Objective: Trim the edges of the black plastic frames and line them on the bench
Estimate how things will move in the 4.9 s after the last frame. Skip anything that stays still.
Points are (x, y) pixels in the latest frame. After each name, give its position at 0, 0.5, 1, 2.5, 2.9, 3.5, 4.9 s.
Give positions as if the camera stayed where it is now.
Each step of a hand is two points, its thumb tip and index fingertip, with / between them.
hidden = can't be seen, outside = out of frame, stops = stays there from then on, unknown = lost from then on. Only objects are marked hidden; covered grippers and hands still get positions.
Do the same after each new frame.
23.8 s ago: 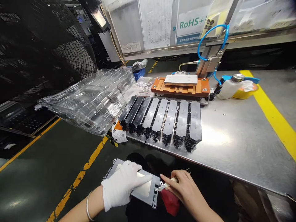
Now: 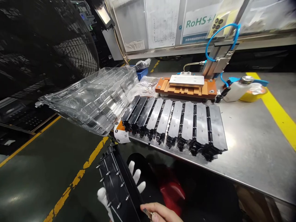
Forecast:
black plastic frame with grey panel: (119, 188) (151, 198) (151, 200) (149, 197) (151, 196) (135, 189) (135, 190)
small metal trimming knife: (166, 185) (174, 181) (172, 190) hidden (172, 196) (166, 197) (177, 187)
left hand: (101, 185)/(121, 166) (150, 211)/(149, 179) (148, 200)/(150, 181) (145, 204)/(144, 177) (147, 199)/(145, 176) (135, 187)/(150, 171) (134, 195)/(155, 180)

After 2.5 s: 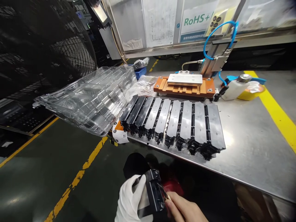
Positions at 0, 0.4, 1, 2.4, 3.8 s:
black plastic frame with grey panel: (148, 197) (149, 196) (134, 189) (133, 191) (131, 188)
small metal trimming knife: hidden (170, 196) (165, 197) (176, 187) (165, 193)
left hand: (144, 205)/(142, 178) (146, 199)/(143, 176) (133, 188)/(149, 171) (133, 196)/(153, 180) (131, 191)/(148, 173)

